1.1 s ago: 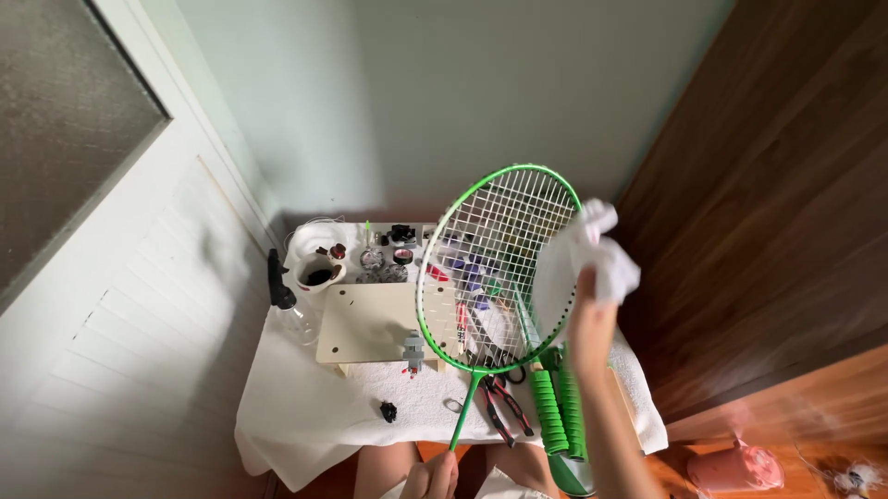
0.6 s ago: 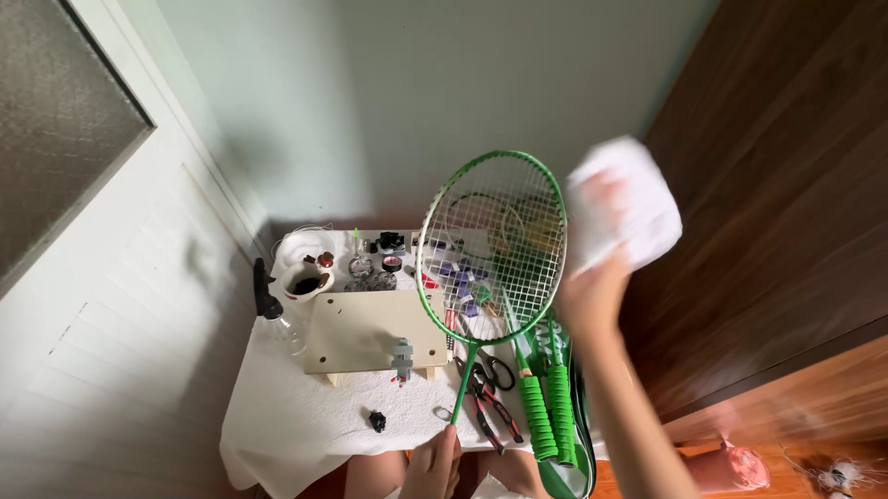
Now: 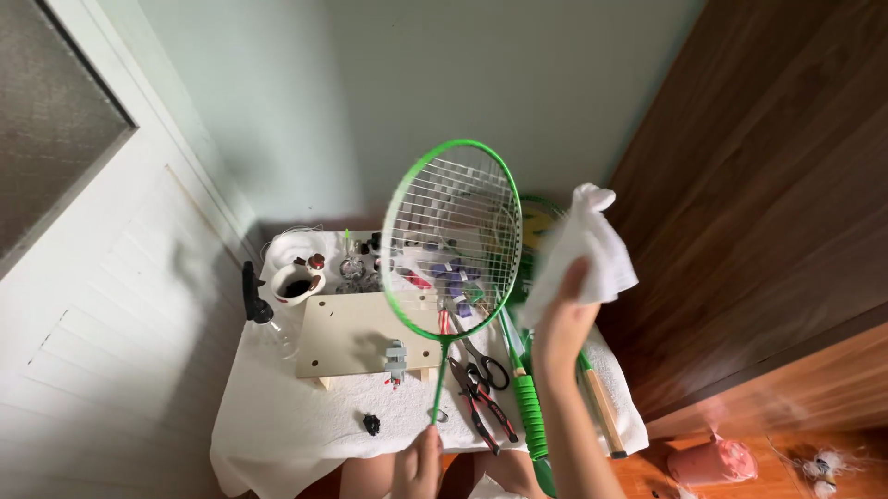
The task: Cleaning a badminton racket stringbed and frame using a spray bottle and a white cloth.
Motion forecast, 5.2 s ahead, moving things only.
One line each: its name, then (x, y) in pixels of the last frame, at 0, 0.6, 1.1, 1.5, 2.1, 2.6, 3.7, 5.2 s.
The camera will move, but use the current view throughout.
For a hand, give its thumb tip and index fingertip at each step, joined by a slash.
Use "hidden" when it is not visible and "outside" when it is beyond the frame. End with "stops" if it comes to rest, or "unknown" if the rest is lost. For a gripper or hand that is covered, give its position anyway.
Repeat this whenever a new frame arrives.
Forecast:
green and white badminton racket: (451, 277) (472, 283) (513, 301) (477, 291) (442, 285) (444, 283) (400, 237) (445, 290)
white cleaning cloth: (580, 254) (415, 320) (450, 331) (481, 326) (539, 268) (484, 326) (459, 347) (495, 246)
left hand: (429, 435)/(441, 457) (447, 448)/(452, 442) (449, 456)/(445, 448) (439, 445)/(450, 472) (423, 444)/(434, 472) (428, 435)/(439, 466) (392, 400)/(421, 420) (432, 441)/(444, 462)
right hand: (564, 266)/(550, 255) (413, 353)/(400, 317) (435, 379)/(427, 318) (460, 364)/(451, 327) (529, 295)/(534, 265) (476, 336)/(480, 309) (537, 323)/(492, 315) (462, 274)/(463, 242)

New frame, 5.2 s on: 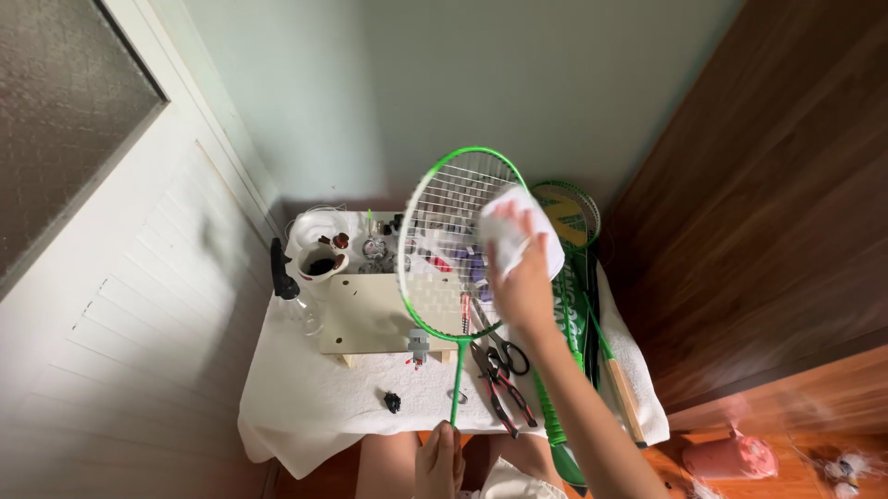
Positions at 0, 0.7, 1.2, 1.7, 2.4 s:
green and white badminton racket: (465, 277) (448, 279) (436, 281) (455, 281) (489, 285)
white cleaning cloth: (520, 233) (504, 199) (483, 324) (455, 355) (539, 312)
right hand: (485, 261)/(487, 228) (467, 233)/(462, 195) (472, 366)/(457, 321) (446, 374)/(442, 343) (563, 299)/(542, 290)

